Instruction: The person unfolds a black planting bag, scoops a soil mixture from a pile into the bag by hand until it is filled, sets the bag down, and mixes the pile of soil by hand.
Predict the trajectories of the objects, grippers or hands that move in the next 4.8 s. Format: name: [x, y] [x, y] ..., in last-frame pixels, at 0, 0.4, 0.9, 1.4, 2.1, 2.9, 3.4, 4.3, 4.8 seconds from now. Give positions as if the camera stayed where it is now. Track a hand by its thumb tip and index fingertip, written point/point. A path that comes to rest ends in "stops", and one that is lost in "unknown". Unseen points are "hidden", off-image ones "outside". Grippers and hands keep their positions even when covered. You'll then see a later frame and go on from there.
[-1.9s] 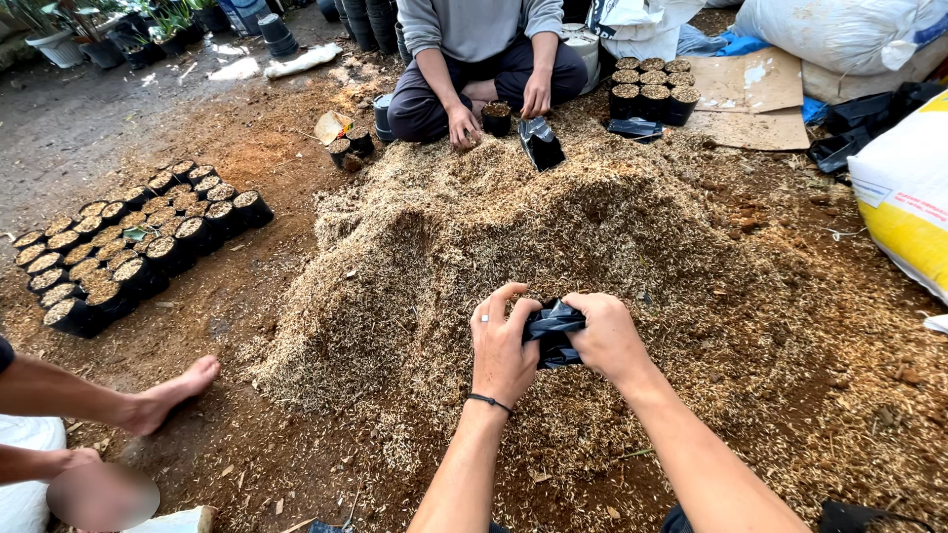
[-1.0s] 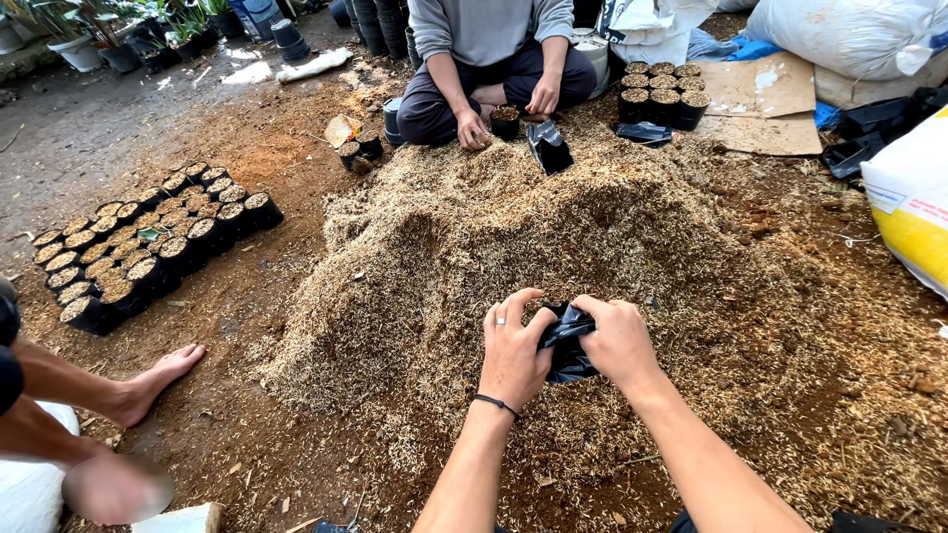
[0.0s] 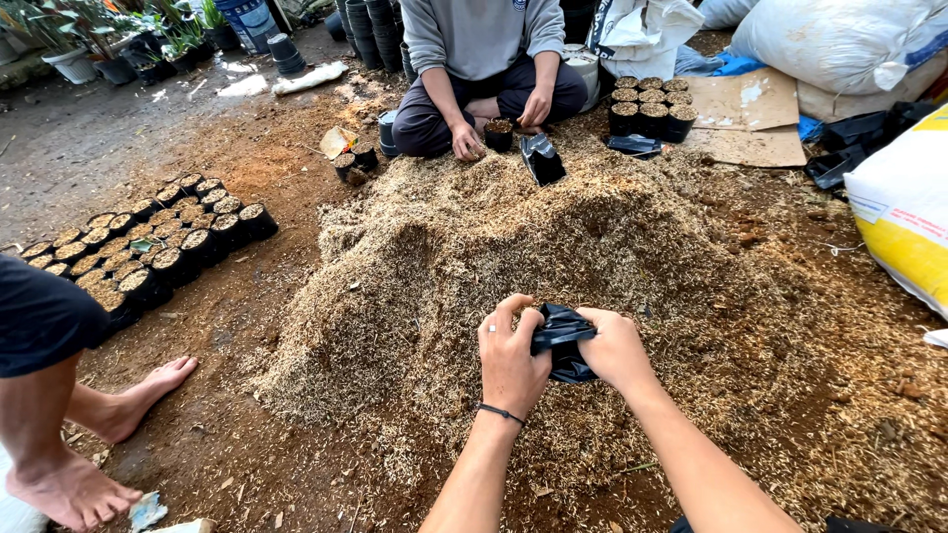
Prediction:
black plastic planting bag: [564, 342] [556, 343] [552, 349] [548, 339] [523, 345] [473, 341] [475, 331] [461, 337] [473, 384]
left hand: [536, 341]/[538, 324] [527, 347]/[522, 317] [519, 357]/[528, 337] [520, 345]/[513, 335] [518, 348]/[503, 349] [444, 362]/[441, 339] [447, 338]/[433, 329] [424, 351]/[421, 335] [445, 348]/[437, 349]
right hand: [574, 328]/[563, 322] [577, 337]/[568, 325] [591, 356]/[574, 342] [586, 343]/[572, 324] [558, 342]/[544, 312] [515, 343]/[497, 307] [521, 352]/[503, 318] [496, 318]/[492, 301] [467, 356]/[459, 353]

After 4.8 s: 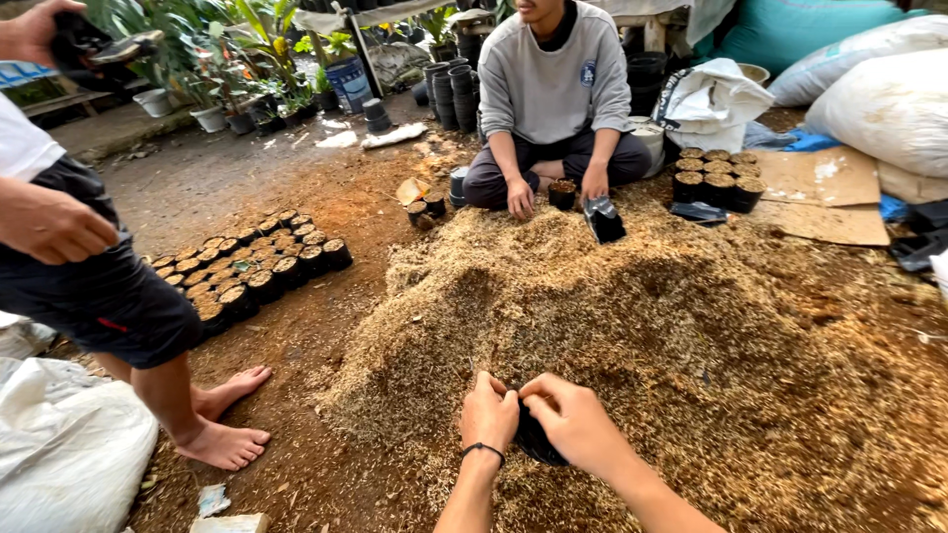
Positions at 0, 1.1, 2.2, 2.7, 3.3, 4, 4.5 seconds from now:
black plastic planting bag: [533, 431] [626, 360] [578, 393] [602, 407] [642, 414] [739, 449] [833, 481]
left hand: [507, 392]/[499, 393] [585, 395]/[581, 386] [530, 371]/[524, 371] [545, 377]/[552, 339] [608, 420]/[601, 347] [702, 430]/[698, 372] [778, 479]/[779, 400]
right hand: [532, 402]/[524, 398] [613, 355]/[616, 354] [567, 417]/[562, 396] [600, 384]/[593, 390] [649, 400]/[631, 391] [736, 444]/[715, 420] [827, 491]/[805, 465]

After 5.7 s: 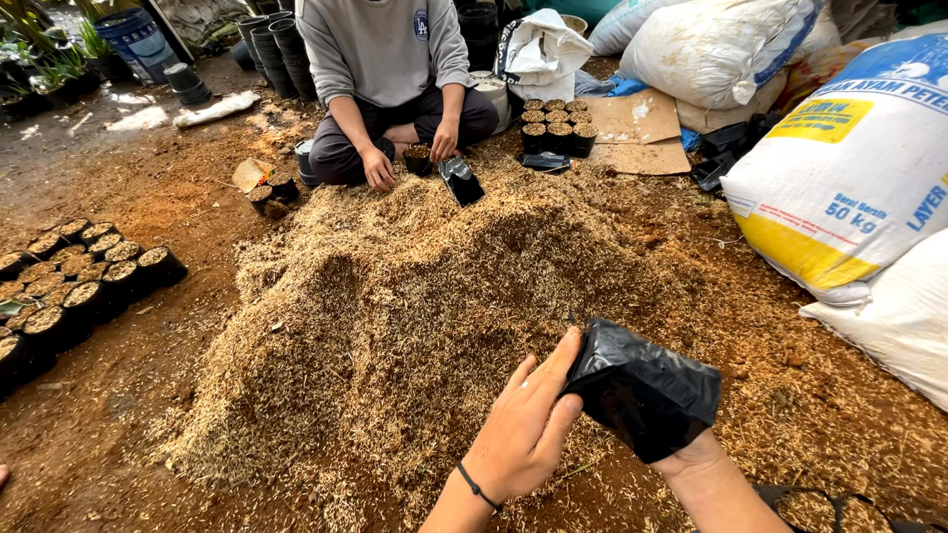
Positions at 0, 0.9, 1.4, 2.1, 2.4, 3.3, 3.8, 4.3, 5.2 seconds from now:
black plastic planting bag: [643, 389] [646, 374] [627, 397] [615, 393] [619, 391] [632, 396] [631, 383] [625, 390] [592, 412]
left hand: [572, 398]/[572, 334] [548, 393]/[556, 339] [596, 423]/[576, 330] [580, 414]/[561, 325] [558, 401]/[569, 326] [583, 407]/[585, 343] [577, 405]/[572, 334] [572, 396]/[580, 340] [538, 382]/[551, 325]
right hand: [660, 391]/[631, 361] [658, 361]/[633, 345] [605, 388]/[594, 382] [612, 382]/[597, 375] [621, 382]/[603, 375] [647, 379]/[608, 364] [643, 376]/[620, 354] [632, 390]/[599, 369] [616, 371]/[593, 360]

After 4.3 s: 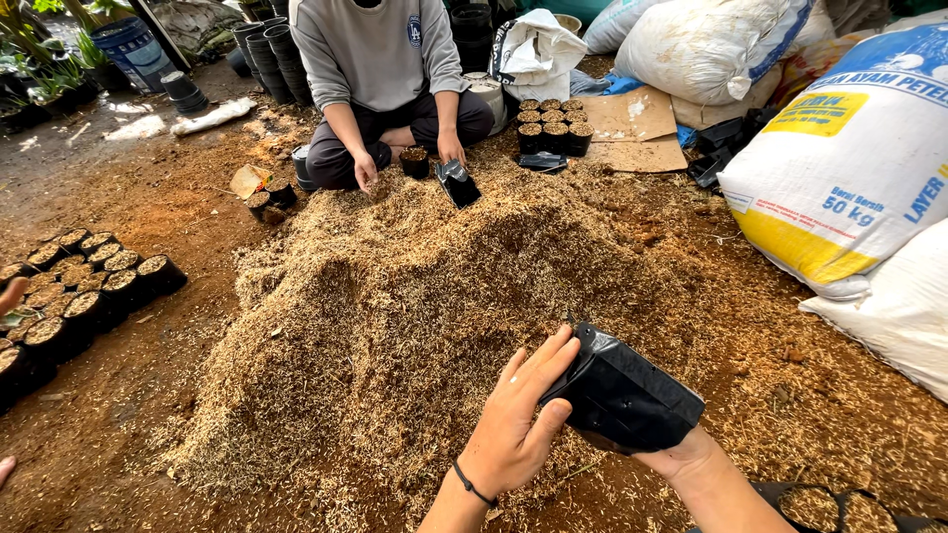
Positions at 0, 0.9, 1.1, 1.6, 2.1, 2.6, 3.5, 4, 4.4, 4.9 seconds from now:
black plastic planting bag: [622, 391] [589, 414] [581, 414] [572, 408] [562, 411] [568, 409] [570, 409] [558, 395] [560, 382] [576, 405]
left hand: [568, 398]/[575, 342] [533, 385]/[546, 327] [525, 374]/[532, 329] [512, 370]/[518, 325] [505, 367]/[528, 334] [510, 369]/[521, 325] [513, 371]/[519, 323] [499, 369]/[497, 314] [511, 376]/[498, 316] [532, 382]/[541, 360]
right hand: [630, 391]/[597, 370] [614, 372]/[591, 361] [597, 381]/[582, 374] [551, 424]/[546, 402] [550, 439]/[544, 397] [575, 384]/[553, 386] [563, 422]/[554, 395] [563, 384]/[543, 374] [531, 391]/[522, 369] [569, 377]/[552, 373]

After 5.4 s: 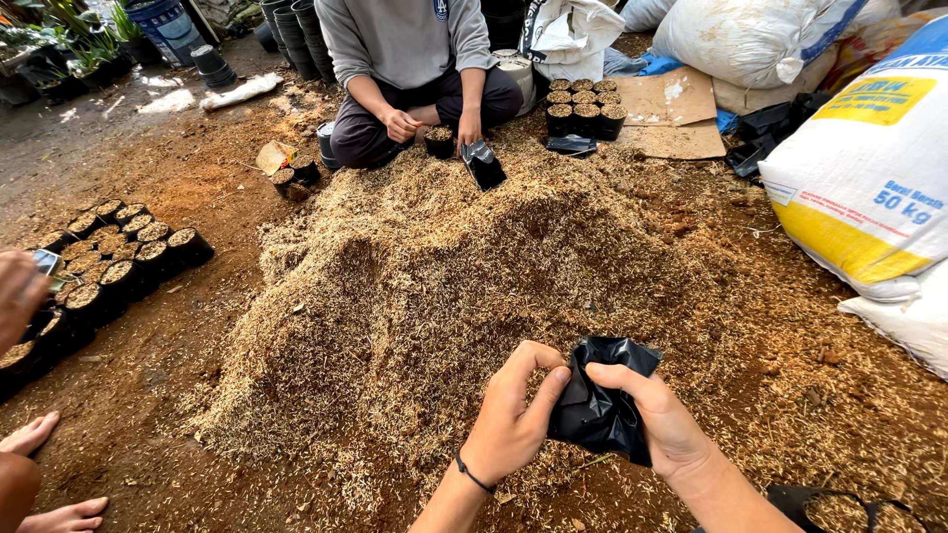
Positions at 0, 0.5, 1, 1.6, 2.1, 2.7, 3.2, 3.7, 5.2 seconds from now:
black plastic planting bag: [603, 397] [604, 391] [587, 380] [545, 374] [597, 381] [603, 371] [584, 368] [516, 382] [456, 391]
left hand: [563, 371]/[562, 373] [551, 356]/[549, 357] [536, 350]/[544, 309] [477, 343]/[495, 316] [525, 366]/[500, 302] [524, 372]/[530, 320] [495, 370]/[509, 314] [465, 391]/[456, 322] [429, 438]/[399, 355]
right hand: [598, 366]/[585, 360] [613, 366]/[588, 353] [583, 395]/[561, 361] [605, 411]/[558, 393] [604, 384]/[593, 365] [621, 360]/[595, 344] [611, 370]/[584, 349] [535, 369]/[505, 353] [466, 357]/[455, 363]

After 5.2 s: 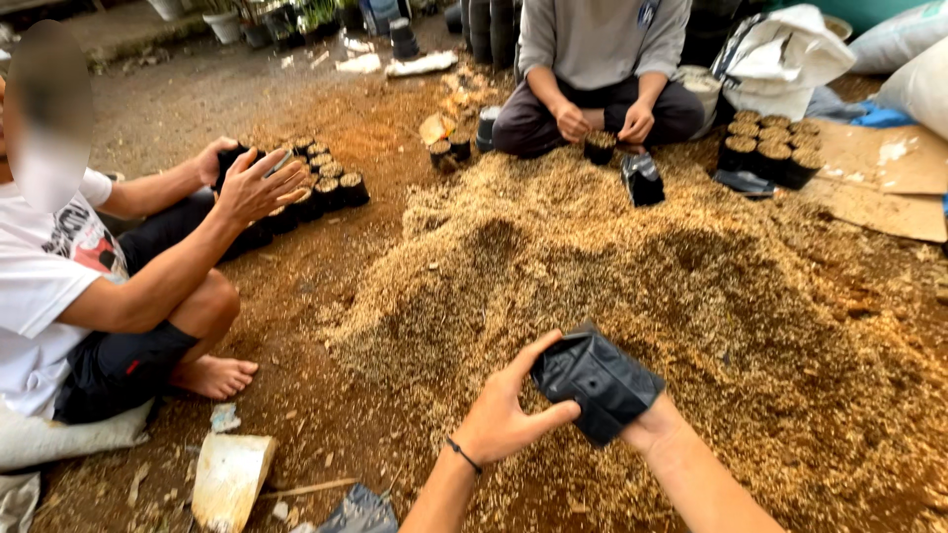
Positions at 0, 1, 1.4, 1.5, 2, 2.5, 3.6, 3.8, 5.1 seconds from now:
black plastic planting bag: [595, 383] [606, 368] [555, 352] [558, 345] [573, 354] [564, 349] [541, 374] [549, 372] [670, 382]
left hand: [577, 413]/[559, 332] [540, 342]/[551, 326] [500, 324]/[499, 312] [504, 326]/[503, 314] [526, 333]/[529, 329] [509, 326]/[511, 319] [485, 338]/[499, 306] [497, 340]/[506, 308] [625, 363]/[623, 307]
right hand: [605, 358]/[591, 360] [615, 361]/[599, 350] [600, 413]/[561, 364] [581, 364]/[563, 336] [559, 355]/[560, 329] [573, 343]/[561, 326] [559, 390]/[546, 382] [573, 408]/[557, 375] [660, 403]/[662, 375]

